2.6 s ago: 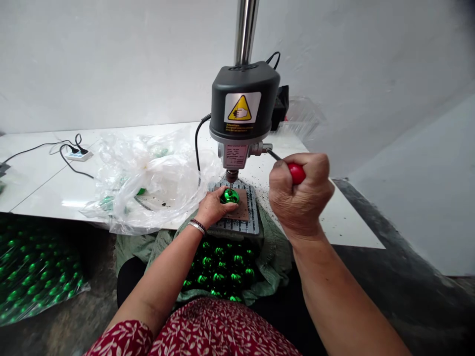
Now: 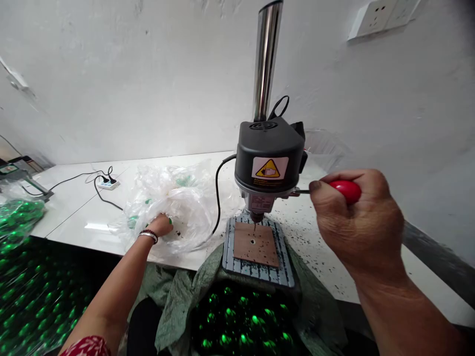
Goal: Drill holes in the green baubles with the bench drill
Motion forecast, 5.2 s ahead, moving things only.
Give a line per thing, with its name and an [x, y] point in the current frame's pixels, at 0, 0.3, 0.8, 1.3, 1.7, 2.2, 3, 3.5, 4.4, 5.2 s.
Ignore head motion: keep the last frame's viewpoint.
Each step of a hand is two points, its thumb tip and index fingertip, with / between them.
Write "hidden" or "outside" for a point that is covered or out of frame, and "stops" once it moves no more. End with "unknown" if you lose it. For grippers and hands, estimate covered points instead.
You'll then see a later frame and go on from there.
drill feed lever with red knob: [344, 192] [345, 192] [345, 193] [347, 191] [344, 190] [347, 192] [348, 201] [346, 199] [347, 199] [339, 233]
shiny green bauble: [168, 222] [173, 226] [239, 242] [247, 236] [247, 233] [252, 235] [250, 236] [246, 231] [254, 235] [254, 236]
left hand: [171, 225]/[170, 218] [180, 234]/[166, 217] [245, 250]/[234, 231] [252, 243]/[247, 227] [252, 240]/[246, 225] [259, 247]/[254, 225] [260, 246]/[252, 232] [255, 236]/[252, 226] [266, 246]/[255, 226] [264, 247]/[252, 226]
right hand: [312, 185]/[322, 185] [314, 185]/[323, 183] [319, 183]/[326, 185] [327, 181]/[327, 184] [323, 180]/[330, 184] [329, 181]/[331, 186] [319, 190]/[332, 196] [317, 189]/[337, 197] [319, 191]/[331, 194] [316, 217]/[321, 220]

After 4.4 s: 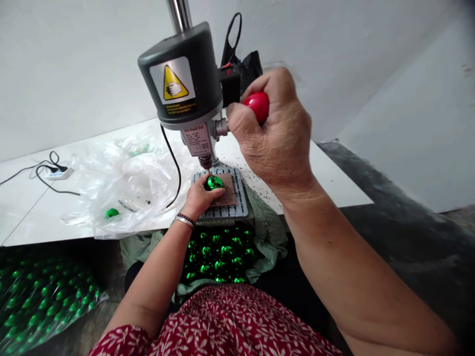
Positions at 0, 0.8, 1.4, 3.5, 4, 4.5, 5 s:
drill feed lever with red knob: [257, 107] [258, 149] [255, 69] [246, 57] stops
clear plastic bag of baubles: [125, 185] [125, 185] [125, 185] [141, 216] [25, 226] [141, 195] [140, 185]
right hand: [232, 107]/[245, 108] [238, 140]/[244, 143] [233, 72]/[240, 79] [119, 173]/[131, 174] [11, 149]/outside [83, 131]/[97, 122] [190, 201]/[178, 200]

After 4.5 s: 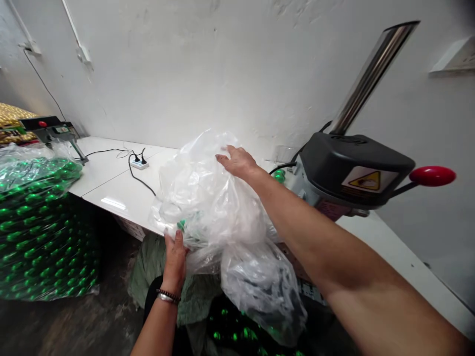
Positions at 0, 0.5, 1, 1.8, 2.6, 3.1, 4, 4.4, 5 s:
clear plastic bag of baubles: [219, 218] [217, 207] [224, 206] [217, 204] [215, 206] [216, 212] [222, 208] stops
shiny green bauble: hidden hidden hidden hidden hidden hidden [216, 226] [252, 259] [285, 257]
left hand: [178, 228]/[170, 223] [198, 240]/[199, 236] [203, 204]/[197, 193] [208, 198]/[203, 185] [199, 213]/[194, 211] [203, 213]/[192, 201] [221, 229]/[212, 224] [257, 266]/[255, 250] [297, 269]/[285, 251]
right hand: [216, 154]/[222, 150] [310, 263]/[288, 252] [237, 193]/[237, 162] [227, 202]/[233, 194] [216, 197]/[221, 193] [219, 197]/[225, 197] [227, 278]/[225, 271] [255, 279]/[257, 256] [309, 270]/[295, 251]

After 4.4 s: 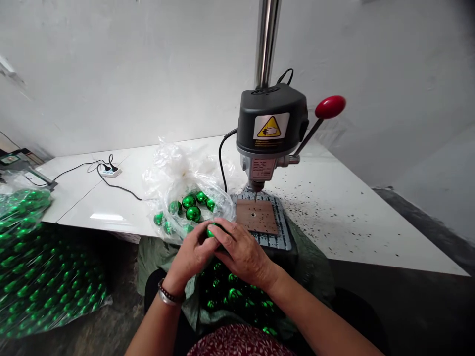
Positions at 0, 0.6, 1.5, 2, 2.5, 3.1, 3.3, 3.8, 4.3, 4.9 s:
drill feed lever with red knob: [330, 107] [330, 107] [330, 107] [330, 107] [330, 107] [330, 107] [330, 107] [330, 107] [322, 101] [339, 170]
shiny green bauble: [212, 231] [246, 220] [250, 203] [251, 206] [255, 207] stops
left hand: [216, 236]/[217, 223] [254, 227]/[247, 215] [258, 207]/[251, 204] [259, 214]/[251, 201] [263, 217]/[252, 199] [256, 216]/[257, 201] [261, 216]/[257, 201] [262, 217]/[256, 202] stops
right hand: [216, 248]/[210, 228] [263, 225]/[256, 213] [259, 204]/[251, 196] [262, 210]/[254, 203] [264, 209]/[258, 203] [260, 207]/[249, 198] [262, 208]/[251, 198] [308, 176]/[297, 179] [303, 84]/[310, 109] [321, 158]/[325, 163]

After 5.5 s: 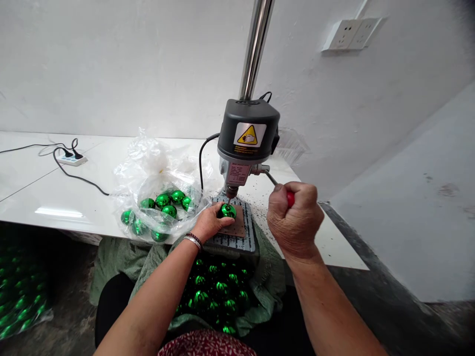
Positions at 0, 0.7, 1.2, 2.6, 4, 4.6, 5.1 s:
drill feed lever with red knob: [289, 199] [303, 147] [309, 147] [304, 155] [303, 157] stops
shiny green bauble: hidden hidden [182, 201] [220, 243] [233, 239] [218, 208] [223, 206]
left hand: [233, 220]/[228, 205] [229, 227]/[225, 213] [178, 201]/[186, 193] [207, 224]/[223, 227] [227, 235]/[229, 229] [226, 210]/[221, 205] [231, 211]/[223, 201]
right hand: [278, 187]/[281, 190] [290, 135]/[292, 145] [290, 141]/[291, 144] [290, 143]/[294, 151] [291, 144]/[293, 154] [288, 144]/[293, 152] [289, 146]/[298, 154]

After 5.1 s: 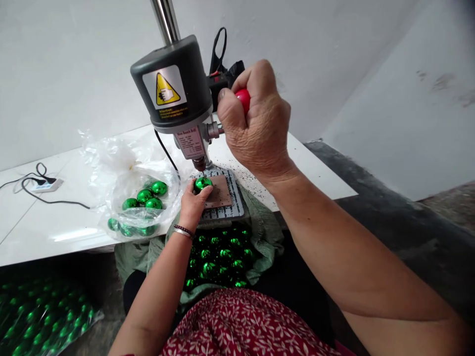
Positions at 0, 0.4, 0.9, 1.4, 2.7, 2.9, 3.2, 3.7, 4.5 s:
drill feed lever with red knob: [242, 101] [243, 103] [248, 125] [248, 143] [248, 83] [247, 86] [247, 87] [245, 90] [244, 93]
shiny green bauble: hidden hidden hidden hidden hidden [155, 207] [157, 199] [182, 206] [198, 187]
left hand: [211, 186]/[202, 178] [217, 194]/[206, 178] [217, 194]/[206, 181] [216, 194]/[206, 181] [150, 201]/[155, 192] [156, 212]/[152, 205] [161, 205]/[155, 193] [169, 199]/[185, 200] [203, 190]/[193, 181]
right hand: [220, 91]/[236, 99] [224, 92]/[238, 102] [226, 117]/[237, 122] [232, 137]/[238, 138] [227, 82]/[230, 90] [226, 83]/[231, 92] [225, 82]/[230, 92] [224, 86]/[234, 91] [221, 84]/[232, 92]

